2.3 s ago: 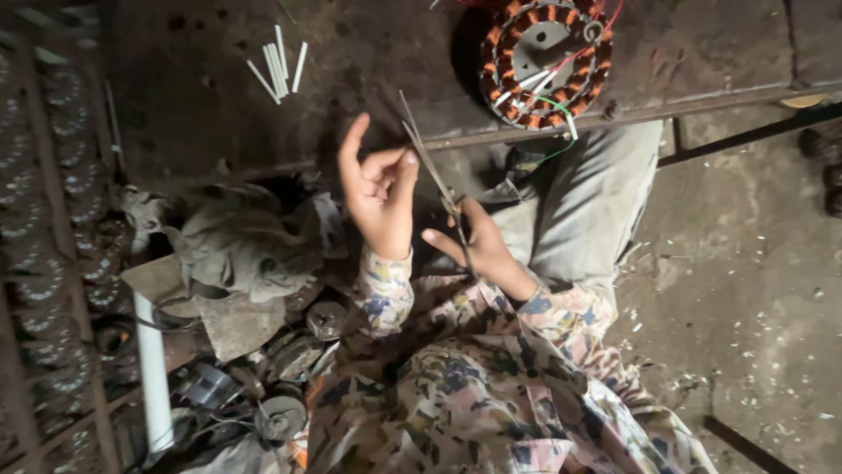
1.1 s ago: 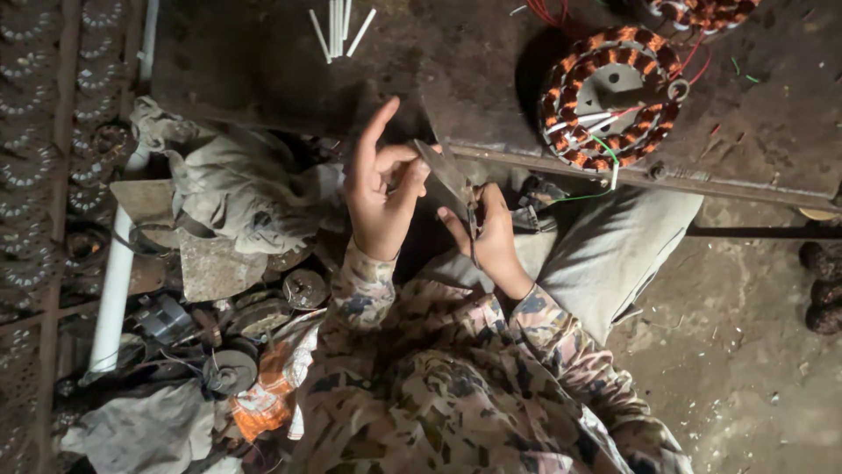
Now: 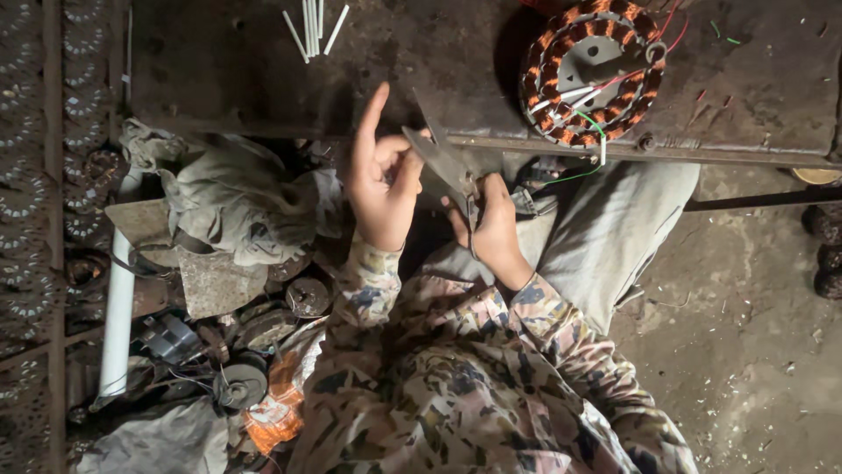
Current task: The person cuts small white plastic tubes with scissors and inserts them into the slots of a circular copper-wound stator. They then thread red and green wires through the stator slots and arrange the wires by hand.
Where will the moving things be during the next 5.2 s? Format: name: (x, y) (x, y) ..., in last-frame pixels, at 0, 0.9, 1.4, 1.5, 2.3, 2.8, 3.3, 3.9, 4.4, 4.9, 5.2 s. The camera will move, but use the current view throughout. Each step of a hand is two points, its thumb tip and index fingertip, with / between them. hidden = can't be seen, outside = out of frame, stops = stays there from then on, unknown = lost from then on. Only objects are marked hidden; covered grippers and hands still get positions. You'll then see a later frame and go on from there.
large metal scissors: (460, 184) (474, 190) (471, 196) (468, 196) (448, 200) (450, 206) (450, 213) (458, 213) (458, 213) (452, 212) (450, 212)
left hand: (422, 150)/(379, 91) (416, 144)/(381, 85) (439, 166)/(410, 92) (440, 167)/(408, 88) (413, 155)/(382, 79) (404, 143)/(401, 49) (390, 166)/(381, 72) (389, 166)/(376, 79) (385, 166)/(376, 79) (379, 166)/(396, 90) (371, 171)/(396, 100)
right hand: (449, 205)/(478, 193) (451, 216)/(480, 195) (446, 230)/(467, 191) (448, 228)/(466, 189) (428, 237)/(452, 211) (434, 243)/(453, 209) (440, 226)/(474, 231) (453, 230)/(476, 222) (455, 223)/(474, 228) (443, 226)/(469, 229) (445, 225)/(471, 230)

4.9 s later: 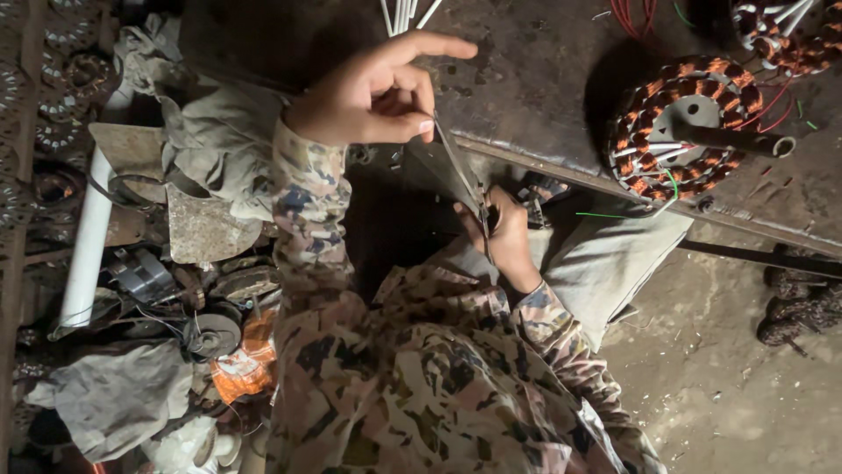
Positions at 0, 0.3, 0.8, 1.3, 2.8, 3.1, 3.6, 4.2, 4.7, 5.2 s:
large metal scissors: (471, 194) (468, 193) (467, 193) (466, 188) (463, 188) (465, 187) (459, 187) (458, 180) (456, 181) (523, 176)
left hand: (425, 133)/(466, 53) (417, 137)/(464, 64) (422, 136)/(466, 80) (412, 126)/(455, 74) (415, 114)/(446, 87) (418, 111)/(448, 90) (403, 106)/(426, 85) (415, 11)/outside outside outside
right hand: (459, 205)/(484, 214) (460, 205)/(485, 215) (455, 207)/(482, 214) (457, 209)/(487, 216) (459, 206)/(482, 217) (451, 206)/(482, 208) (447, 206)/(482, 215) (436, 210)/(466, 214) (431, 206)/(466, 220) (473, 201)/(493, 219)

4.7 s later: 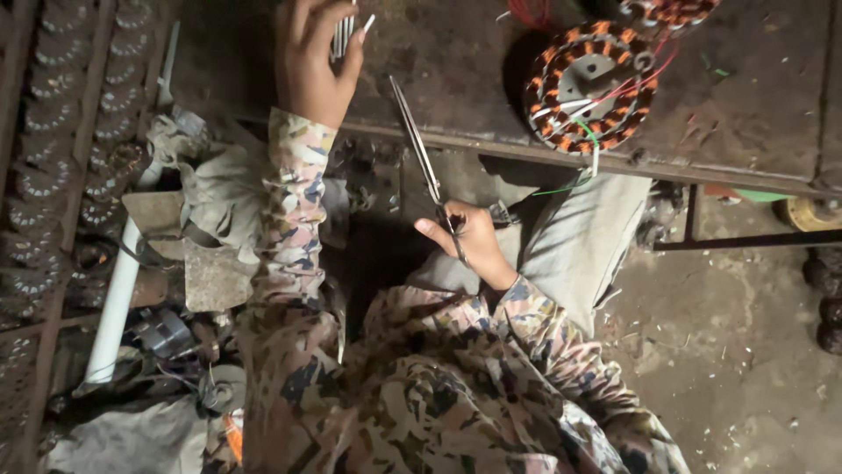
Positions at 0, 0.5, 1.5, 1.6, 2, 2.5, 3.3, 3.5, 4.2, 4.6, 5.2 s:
large metal scissors: (435, 195) (492, 180) (448, 212) (440, 198) (446, 180) (449, 181) (445, 177) (446, 176) (448, 181) stops
left hand: (359, 35)/(349, 10) (505, 13)/outside outside outside (402, 131)/(404, 119) (407, 124)/(395, 104) (395, 123)/(382, 103) (392, 131)/(380, 107) (394, 129)/(382, 106) (387, 124)/(376, 105) (384, 128)/(377, 109)
right hand: (416, 221)/(450, 229) (450, 209)/(473, 223) (435, 216)/(467, 225) (432, 216)/(461, 226) (429, 208)/(451, 194) (431, 204)/(462, 214) (425, 202)/(459, 188) (427, 198)/(461, 197) (424, 214)/(463, 207) (422, 218)/(467, 205) (423, 223)/(465, 199)

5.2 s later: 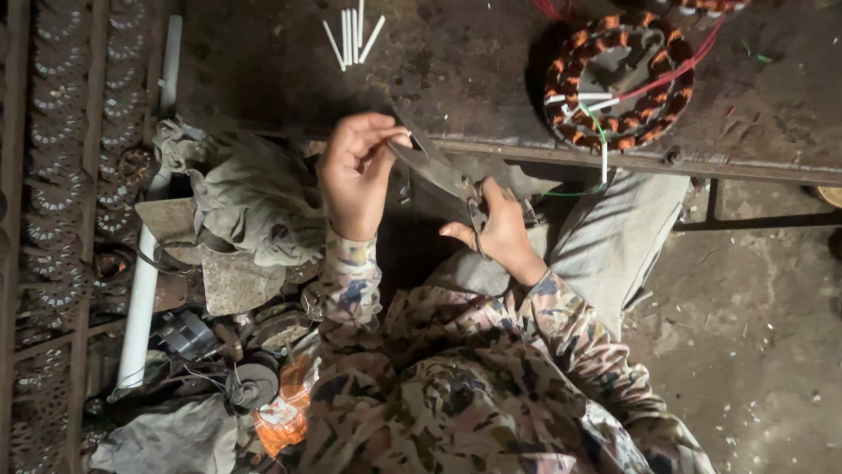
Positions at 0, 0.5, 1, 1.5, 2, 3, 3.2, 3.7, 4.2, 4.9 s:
large metal scissors: (463, 188) (483, 184) (673, 250) (822, 228) outside (804, 143) stops
white sleeve tube on green wire: (604, 163) (604, 163) (604, 163) (604, 163) (604, 163) hidden hidden (599, 185) (614, 178) hidden
green lead wire: (595, 124) (595, 124) (595, 124) (602, 167) (616, 172) (620, 169) (617, 166) (608, 160) (620, 161) hidden
left hand: (395, 139)/(386, 121) (395, 121)/(388, 111) (589, 144)/(610, 119) (586, 136)/(591, 131) (598, 139)/(599, 137) (621, 148)/(648, 131) (626, 154)/(651, 142) (593, 136)/(632, 126) (603, 142)/(639, 132) (590, 138)/(615, 133)
right hand: (441, 231)/(483, 204) (456, 215)/(501, 217) (585, 255)/(598, 252) (793, 241)/(807, 260) (780, 160)/outside (585, 197)/(619, 192) (583, 203)/(612, 198) (598, 206)/(628, 199) (611, 203)/(643, 193) (610, 217)/(666, 165)

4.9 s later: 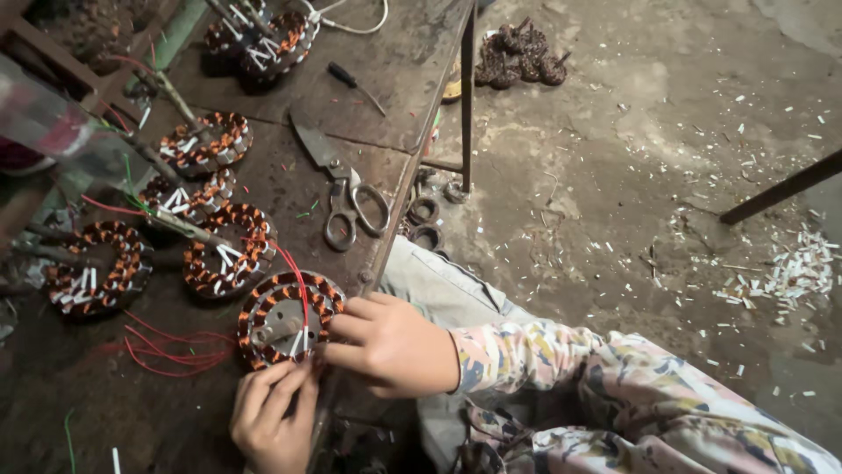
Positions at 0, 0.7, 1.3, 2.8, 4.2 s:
left hand: (309, 370)/(303, 360) (314, 382)/(309, 383) (316, 376)/(305, 374) stops
right hand: (365, 379)/(322, 349) (354, 384)/(329, 368) (350, 391)/(331, 368) (356, 337)/(342, 333) (329, 351)/(329, 342)

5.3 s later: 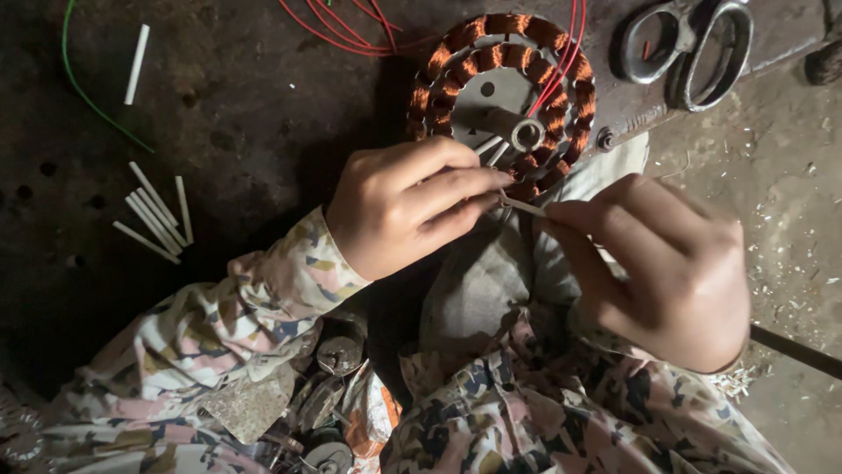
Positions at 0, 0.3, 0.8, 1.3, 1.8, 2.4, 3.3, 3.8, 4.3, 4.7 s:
white sleeve tube on green wire: (524, 207) (515, 200) (526, 205) (507, 202) (518, 204) (496, 189) (509, 196) hidden hidden hidden
left hand: (483, 199)/(497, 175) (476, 200)/(494, 173) (472, 196)/(485, 178) (470, 197)/(479, 179) (457, 186)/(485, 161) (457, 188)/(488, 157) (475, 202)/(488, 187) (472, 204)/(476, 182) (438, 215)/(443, 202) (401, 197)/(408, 186)
right hand: (557, 215)/(562, 213) (537, 211)/(557, 212) (579, 222)/(583, 218) (536, 204)/(556, 202) (570, 219)/(566, 214) (523, 180)/(530, 174) (561, 192)/(542, 188) (567, 238)/(557, 221) (561, 273)/(550, 245) (575, 278)/(566, 256)

